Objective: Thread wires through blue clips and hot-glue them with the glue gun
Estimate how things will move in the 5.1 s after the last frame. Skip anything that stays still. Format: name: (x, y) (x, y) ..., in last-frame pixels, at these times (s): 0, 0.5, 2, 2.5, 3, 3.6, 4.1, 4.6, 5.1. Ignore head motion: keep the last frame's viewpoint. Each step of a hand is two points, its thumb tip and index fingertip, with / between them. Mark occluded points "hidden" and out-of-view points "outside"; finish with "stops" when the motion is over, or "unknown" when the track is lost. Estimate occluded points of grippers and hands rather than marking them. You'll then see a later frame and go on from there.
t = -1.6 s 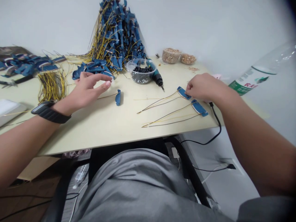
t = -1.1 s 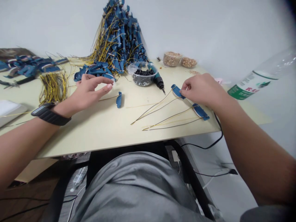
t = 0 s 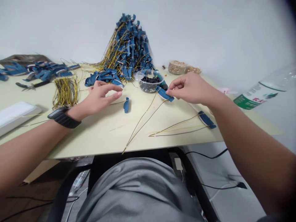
blue clip with yellow and black wires: (165, 94) (159, 85) hidden (130, 11) hidden hidden hidden hidden hidden
left hand: (122, 94)/(123, 93) (120, 93)/(122, 92) (88, 81)/(93, 84) (90, 80)/(93, 82) (94, 89)/(94, 89) (105, 102)/(103, 103) (100, 55)/(101, 64) (78, 60)/(83, 57) (113, 110)/(117, 104)
right hand: (166, 95)/(170, 97) (158, 86)/(164, 87) unknown

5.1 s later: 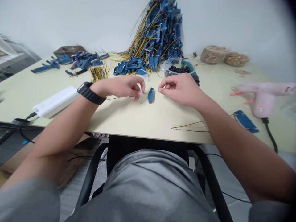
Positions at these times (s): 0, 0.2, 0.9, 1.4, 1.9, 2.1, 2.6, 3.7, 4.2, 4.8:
left hand: (138, 99)/(141, 93) (134, 99)/(137, 97) (158, 96)/(151, 86) (154, 108)/(153, 90) (154, 112)/(157, 95) (153, 112)/(157, 96) (152, 112)/(157, 96) (158, 112)/(161, 90) (158, 90)/(149, 88) (145, 102)/(138, 103)
right hand: (157, 91)/(158, 93) (163, 90)/(164, 91) (160, 89)/(157, 91) (159, 92)/(157, 92) (157, 96)/(156, 94) (156, 96)/(156, 94) (156, 96)/(156, 95) (145, 92)/(149, 95) (154, 89)/(155, 92) (153, 99)/(156, 99)

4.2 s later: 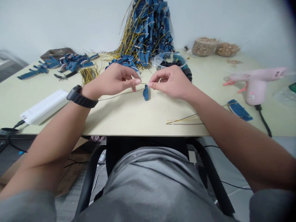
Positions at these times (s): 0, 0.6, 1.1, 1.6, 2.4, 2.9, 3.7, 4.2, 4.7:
left hand: (149, 86)/(141, 85) (138, 100)/(132, 102) (146, 106)/(148, 86) (148, 101)/(147, 91) (150, 98)/(144, 95) (148, 95)/(144, 95) stops
right hand: (146, 86)/(148, 89) (146, 96)/(150, 96) (144, 98)/(150, 97) (149, 96)/(151, 96) (146, 97)/(150, 95) (147, 98)/(150, 98) (150, 97)/(151, 100) (149, 98)/(149, 101) (151, 96)/(151, 101)

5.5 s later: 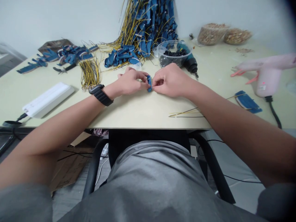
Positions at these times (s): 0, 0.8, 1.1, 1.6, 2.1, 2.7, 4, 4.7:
blue clip with yellow and black wires: (149, 83) (149, 84) (149, 84) (149, 84) (149, 84) (149, 85) (151, 90) (152, 87)
left hand: (148, 89)/(149, 87) (148, 89)/(147, 89) (147, 89)/(148, 88) (150, 89)/(149, 87) (149, 88)/(148, 88) (150, 80)/(147, 84) (151, 103)/(155, 85) (154, 99)/(151, 81)
right hand: (152, 89)/(152, 93) (152, 89)/(153, 94) (151, 90)/(151, 94) (151, 90)/(151, 94) (153, 89)/(154, 94) (153, 89)/(154, 90) (157, 83)/(156, 83) (149, 84)/(156, 88)

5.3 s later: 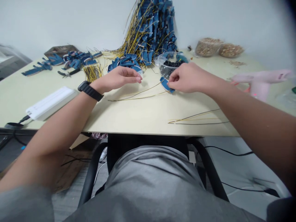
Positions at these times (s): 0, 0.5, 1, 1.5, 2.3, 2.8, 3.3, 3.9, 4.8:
blue clip with yellow and black wires: (167, 85) (176, 87) (148, 84) (142, 86) (139, 85) (138, 88) (137, 89) (137, 90) (139, 91)
pink hot glue gun: (261, 81) (261, 81) (261, 81) (261, 81) (261, 81) (230, 70) (185, 55) (174, 72) (174, 74)
left hand: (145, 81)/(142, 83) (149, 90)/(147, 91) (146, 80)/(152, 86) (134, 90)/(148, 89) (132, 87)/(148, 80) (126, 89)/(145, 87) (124, 85)/(145, 88) (122, 87)/(145, 91) (126, 90)/(144, 90)
right hand: (165, 88)/(170, 88) (173, 87)/(180, 89) (144, 87)/(149, 88) (136, 87)/(140, 89) (268, 104)/(278, 105) unknown

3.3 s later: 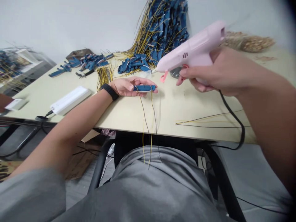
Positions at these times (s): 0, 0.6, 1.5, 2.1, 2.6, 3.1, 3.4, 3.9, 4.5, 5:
pink hot glue gun: (194, 52) (182, 71) (181, 73) (185, 70) (184, 71) (182, 73) stops
left hand: (132, 84)/(153, 88) (130, 86)/(153, 91) (133, 90)/(152, 90) (131, 94)/(152, 91) (132, 93)/(153, 92) stops
right hand: (178, 78)/(180, 80) (170, 89)/(176, 91) (172, 90)/(178, 93) (166, 91)/(177, 91) (169, 92)/(176, 92) (171, 91)/(176, 95) (172, 91)/(176, 95) (170, 92)/(177, 93) (170, 93)/(182, 91) (174, 91)/(182, 94)

